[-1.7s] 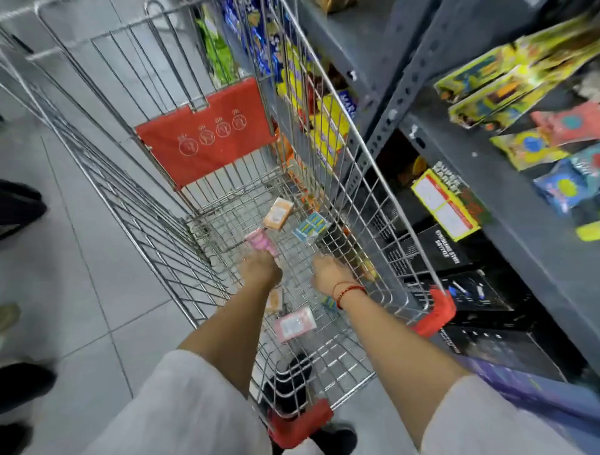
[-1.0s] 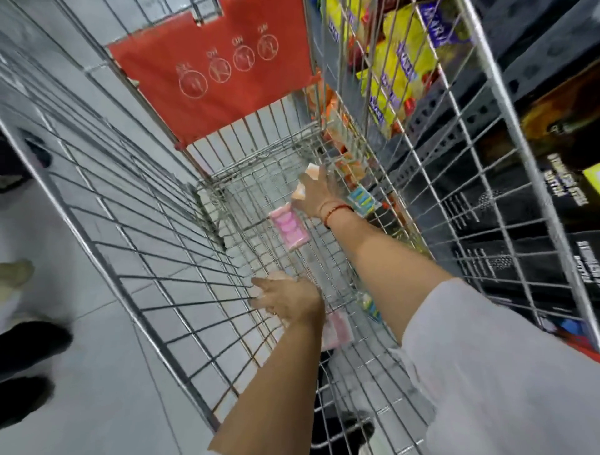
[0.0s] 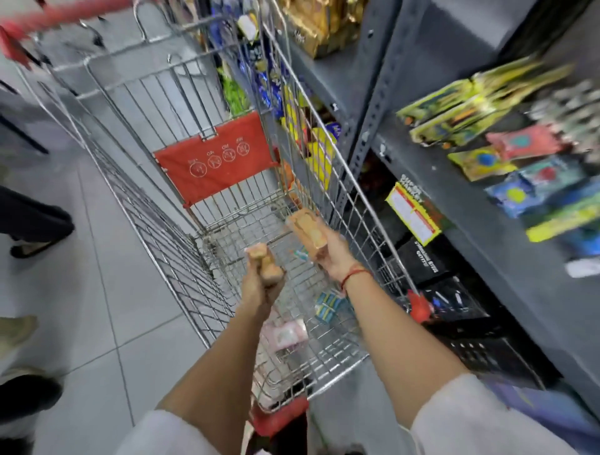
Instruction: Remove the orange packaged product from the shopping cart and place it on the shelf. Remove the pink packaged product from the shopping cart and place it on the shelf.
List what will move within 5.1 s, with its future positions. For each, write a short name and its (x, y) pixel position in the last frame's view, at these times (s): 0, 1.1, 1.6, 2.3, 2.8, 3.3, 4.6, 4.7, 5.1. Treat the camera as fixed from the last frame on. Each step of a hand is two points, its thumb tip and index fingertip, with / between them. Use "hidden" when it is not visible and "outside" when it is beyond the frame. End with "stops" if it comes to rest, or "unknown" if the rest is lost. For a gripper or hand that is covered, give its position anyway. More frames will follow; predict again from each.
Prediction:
orange packet: (307, 233) outside outside outside outside stops
orange packet: (266, 265) outside outside outside outside outside stops
pink packet: (261, 256) (261, 256) (261, 256) (261, 256) (261, 256) (261, 256) (255, 250) (252, 245) (269, 219)
pink packet: (287, 334) (287, 334) (287, 334) (287, 334) (287, 334) (287, 334) (301, 304) (307, 289) (335, 254)
left hand: (255, 254)/(273, 259) outside outside outside outside (283, 224)/(272, 192) (270, 258)/(260, 263) (267, 256)/(262, 257) (265, 221)/(273, 226)
right hand: (314, 219)/(304, 229) outside outside outside outside (354, 240)/(359, 218) (284, 295)/(289, 299) (296, 273)/(295, 283) (331, 247)/(328, 253)

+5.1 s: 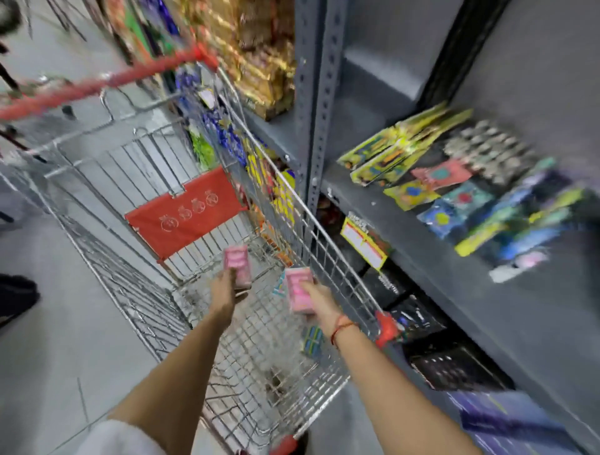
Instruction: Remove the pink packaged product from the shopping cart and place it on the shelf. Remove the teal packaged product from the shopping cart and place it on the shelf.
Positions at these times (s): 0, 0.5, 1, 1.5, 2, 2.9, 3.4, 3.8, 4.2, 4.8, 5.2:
pink packet: (237, 265) (372, 216) outside outside outside stops
pink packet: (300, 289) (467, 239) outside outside outside outside stops
teal striped packet: (280, 285) (280, 285) (280, 285) (280, 285) (280, 285) (280, 285) (280, 285) (280, 285) (289, 279) (252, 268) (269, 207)
teal striped packet: (312, 341) (312, 341) (312, 341) (312, 341) (312, 341) (312, 341) (312, 341) (309, 334) (311, 333) (295, 291) (317, 234)
left hand: (234, 266)/(242, 271) (357, 229)/(370, 237) outside outside outside (282, 214)/(266, 197) (265, 288)/(256, 279) (288, 285)/(272, 283) (292, 291)/(280, 289) (250, 275)/(251, 280) (263, 217)/(264, 216)
right hand: (297, 283)/(294, 289) (417, 233)/(428, 234) outside outside outside (332, 229)/(336, 218) (301, 324)/(309, 324) (301, 331)/(317, 336) (299, 331)/(323, 332) (288, 287)/(296, 293) (321, 243)/(318, 240)

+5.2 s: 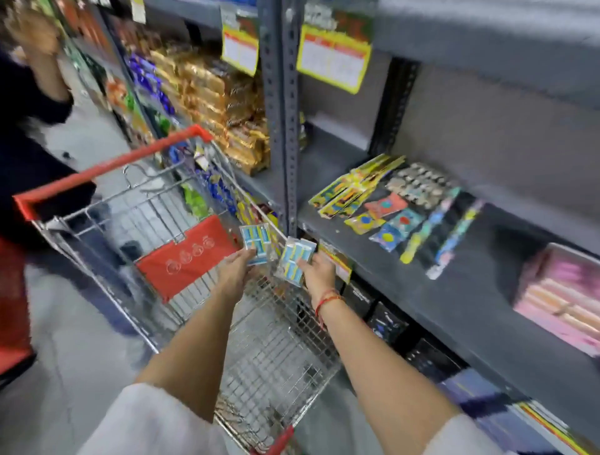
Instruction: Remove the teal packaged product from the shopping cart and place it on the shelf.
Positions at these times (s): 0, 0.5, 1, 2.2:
teal striped packet: (257, 243) (440, 205) outside outside
teal striped packet: (295, 260) (508, 238) outside outside
left hand: (253, 251)/(253, 250) (437, 211)/(438, 214) outside outside
right hand: (299, 266)/(297, 264) (513, 240)/(509, 236) outside outside

